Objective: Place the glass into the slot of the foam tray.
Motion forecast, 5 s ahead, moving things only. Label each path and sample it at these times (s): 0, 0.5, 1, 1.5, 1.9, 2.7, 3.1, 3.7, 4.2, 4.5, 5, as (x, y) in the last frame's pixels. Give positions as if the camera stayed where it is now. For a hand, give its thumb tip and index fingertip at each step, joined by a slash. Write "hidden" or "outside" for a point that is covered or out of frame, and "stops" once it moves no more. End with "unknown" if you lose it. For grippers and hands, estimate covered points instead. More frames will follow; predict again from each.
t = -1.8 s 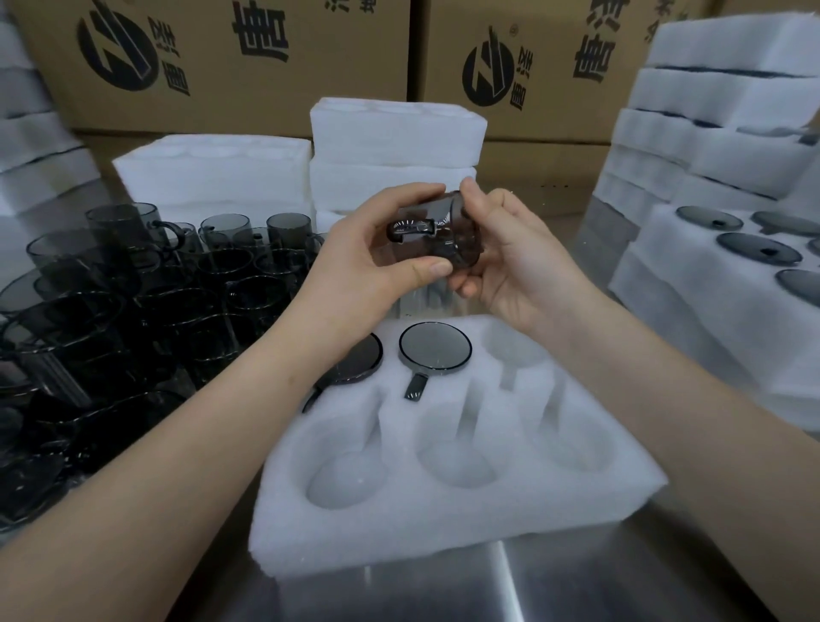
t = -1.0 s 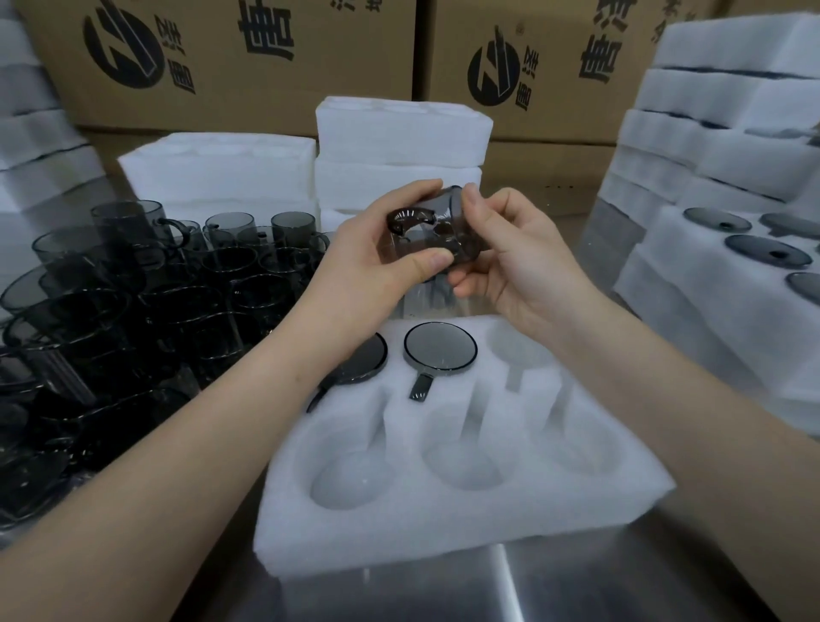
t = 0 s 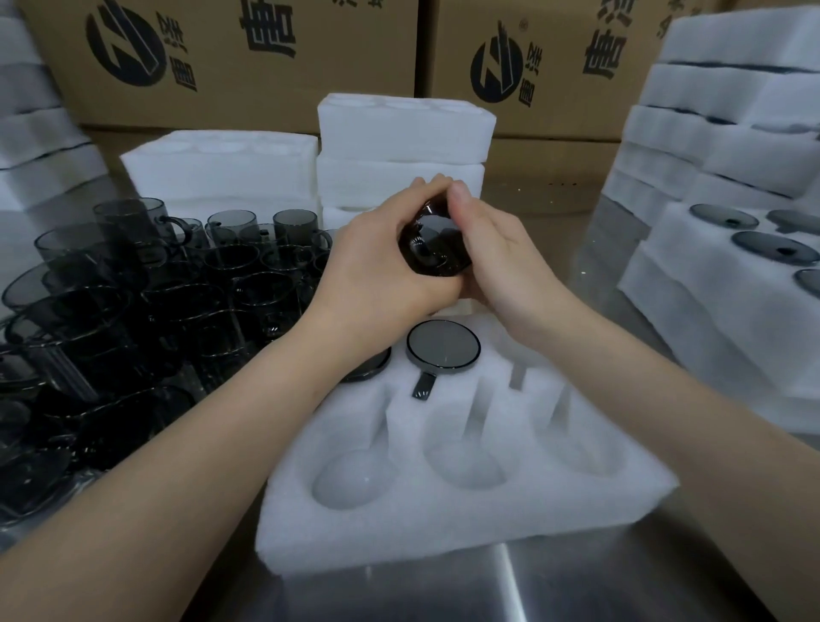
smoky gray glass mug: (436, 240) (446, 237) (450, 231) (460, 240) (476, 238) (458, 245) (473, 257) (498, 255) (516, 308) (500, 303) (504, 327)
white six-slot foam tray: (463, 430) (463, 430) (463, 430) (463, 430) (463, 430) (463, 430) (463, 430) (463, 430) (462, 398) stops
left hand: (468, 276)/(463, 188) (459, 278)/(464, 165) (487, 283)/(449, 180) (472, 277)/(472, 178) (484, 275)/(485, 166) (439, 288)/(457, 173) (451, 292)/(492, 180) (488, 284)/(462, 166) (466, 394)/(446, 323) (466, 387)/(436, 331) (467, 388)/(448, 314)
right hand: (447, 184)/(406, 212) (458, 187)/(403, 201) (468, 168)/(423, 201) (455, 187)/(418, 211) (445, 207)/(405, 218) (448, 190)/(411, 205) (435, 214)/(416, 229) (506, 253)/(461, 227) (445, 291)/(494, 283) (448, 255)/(489, 253) (438, 267)/(486, 266)

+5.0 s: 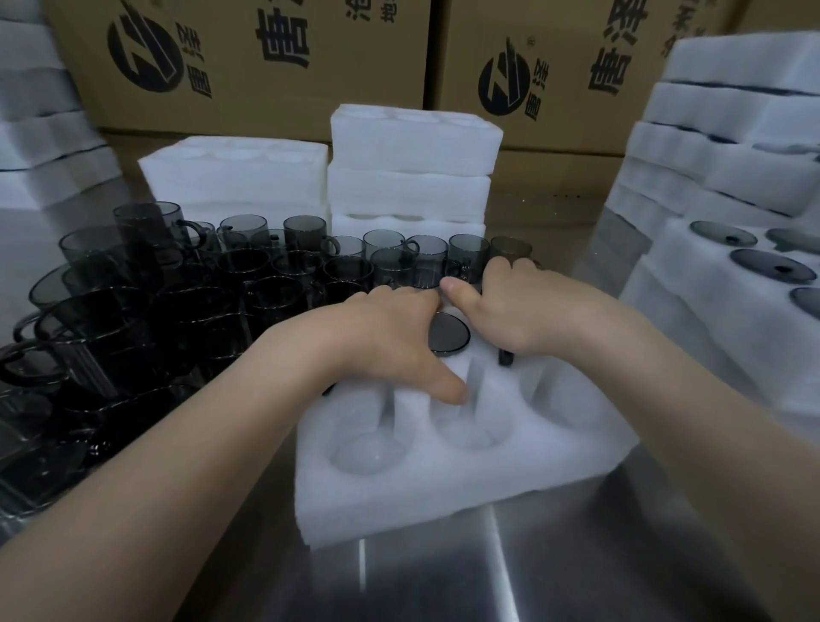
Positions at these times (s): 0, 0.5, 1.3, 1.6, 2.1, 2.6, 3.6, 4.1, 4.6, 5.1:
smoky gray glass mug: (507, 336) (506, 341) (530, 345) stops
smoky gray glass mug: (466, 257) (466, 257) (471, 254) (437, 226) (421, 242) (440, 258) (399, 235) (402, 229) (416, 233) (404, 242)
white six-slot foam tray: (465, 400) (464, 400) (474, 419) stops
left hand: (470, 394)/(453, 321) (472, 394)/(443, 332) (487, 306)/(466, 286) (422, 248)/(397, 208) (428, 280)/(434, 227) (436, 306)/(439, 237) (446, 248)/(377, 221) (427, 230)/(406, 216) (435, 218)/(426, 254) (439, 280)/(401, 221)
right hand: (445, 276)/(491, 276) (436, 296)/(470, 286) (492, 248)/(483, 256) (464, 231)/(457, 232) (432, 262)/(431, 223) (445, 209)/(467, 240) (425, 221)/(428, 253) (447, 226)/(431, 240) (455, 197)/(442, 231) (467, 194)/(439, 217)

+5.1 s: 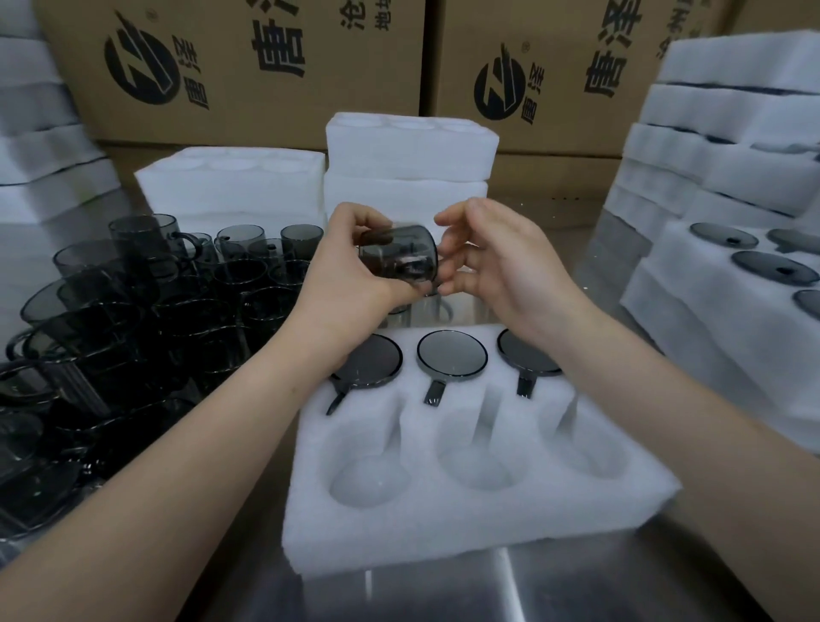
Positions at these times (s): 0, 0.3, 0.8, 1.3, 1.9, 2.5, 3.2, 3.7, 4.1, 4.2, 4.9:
smoky gray glass mug: (398, 253) (405, 237) (433, 264) (421, 249) (424, 261) (430, 266) (434, 265) (455, 277) (442, 263) (440, 264) (437, 237)
left hand: (436, 288)/(397, 229) (434, 259)/(395, 226) (444, 300)/(443, 230) (433, 274)/(434, 230) (460, 296)/(422, 212) (463, 289)/(456, 233) (477, 299)/(431, 184) (467, 313)/(480, 207) (480, 307)/(422, 187) (472, 301)/(429, 200) (441, 285)/(425, 198)
right hand: (462, 201)/(435, 225) (433, 222)/(409, 204) (438, 216)/(455, 243) (442, 245)/(428, 226) (412, 269)/(439, 233) (431, 221)/(435, 241) (437, 213)/(409, 244) (439, 217)/(408, 247) (451, 220)/(437, 234) (441, 225)/(446, 234) (458, 211)/(429, 213)

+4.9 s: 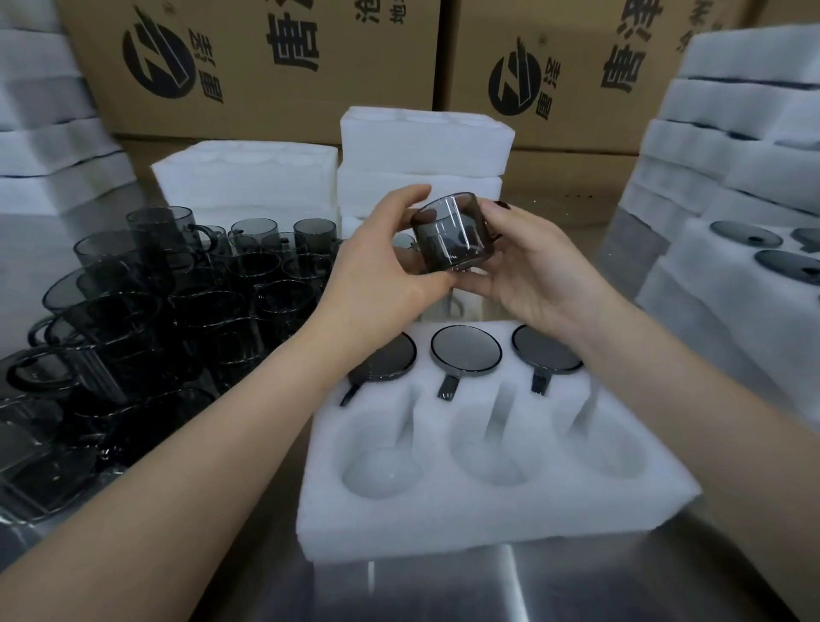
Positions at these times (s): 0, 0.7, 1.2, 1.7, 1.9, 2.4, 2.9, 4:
smoky gray glass mug: (452, 232) (439, 235) (460, 248) (374, 431) (386, 424) (385, 436) (388, 440) (384, 450)
left hand: (456, 280)/(440, 192) (440, 225)/(420, 184) (440, 209)/(455, 180) (381, 240)/(406, 260) (393, 250)/(415, 267) (395, 251)/(420, 269) (396, 252)/(419, 271) (401, 248)/(421, 274)
right hand: (473, 206)/(444, 208) (465, 222)/(462, 213) (431, 246)/(447, 191) (394, 463)/(325, 361) (385, 477)/(319, 377) (372, 512)/(305, 399) (377, 496)/(304, 412) (363, 487)/(320, 423)

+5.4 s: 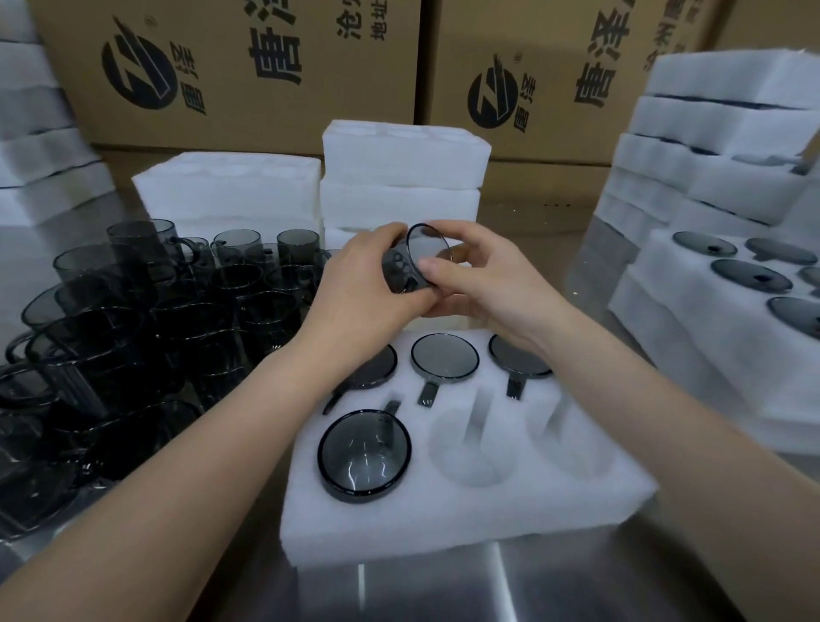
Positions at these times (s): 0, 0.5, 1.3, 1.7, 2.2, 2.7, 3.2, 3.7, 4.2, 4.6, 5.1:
smoky gray glass mug: (416, 259) (431, 274) (424, 261) (413, 239) (414, 263) (429, 262) (422, 262) (395, 239) (404, 237) (379, 235) (389, 247)
left hand: (443, 278)/(427, 245) (449, 306)/(444, 223) (443, 297)/(433, 244) (446, 259)/(406, 225) (451, 299)/(427, 220) (457, 289)/(442, 226) (451, 281)/(438, 232) (435, 275)/(382, 215) (435, 257)/(400, 199) (402, 219)/(384, 213) (387, 201)/(414, 250)
right hand: (418, 267)/(419, 231) (427, 230)/(455, 252) (397, 263)/(441, 249) (463, 207)/(429, 222) (430, 252)/(433, 229) (454, 217)/(449, 238) (440, 241)/(439, 237) (430, 230)/(422, 256) (432, 234)/(418, 272) (426, 251)/(411, 268) (421, 241)/(406, 262)

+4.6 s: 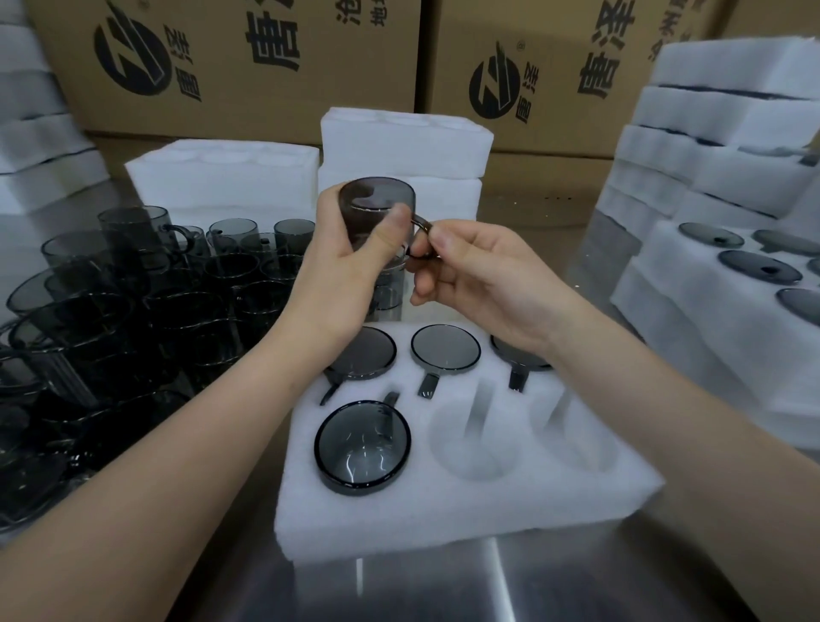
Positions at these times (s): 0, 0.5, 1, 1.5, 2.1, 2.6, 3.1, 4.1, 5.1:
smoky gray glass mug: (378, 221) (388, 233) (402, 221) (407, 226) (430, 230) (440, 233) (448, 230) (424, 258) (448, 250)
left hand: (402, 204)/(384, 198) (386, 186)/(414, 238) (432, 243)/(399, 180) (416, 204)/(400, 202) (468, 257)/(433, 195) (465, 262)/(429, 211) (457, 264)/(427, 204) (453, 288)/(428, 185) (458, 296)/(441, 181)
right hand: (427, 238)/(411, 255) (421, 227)/(406, 249) (432, 224)/(443, 272) (427, 218)/(395, 217) (440, 203)/(418, 209) (472, 193)/(422, 190) (464, 195)/(410, 244) (421, 214)/(403, 253) (457, 197)/(423, 219)

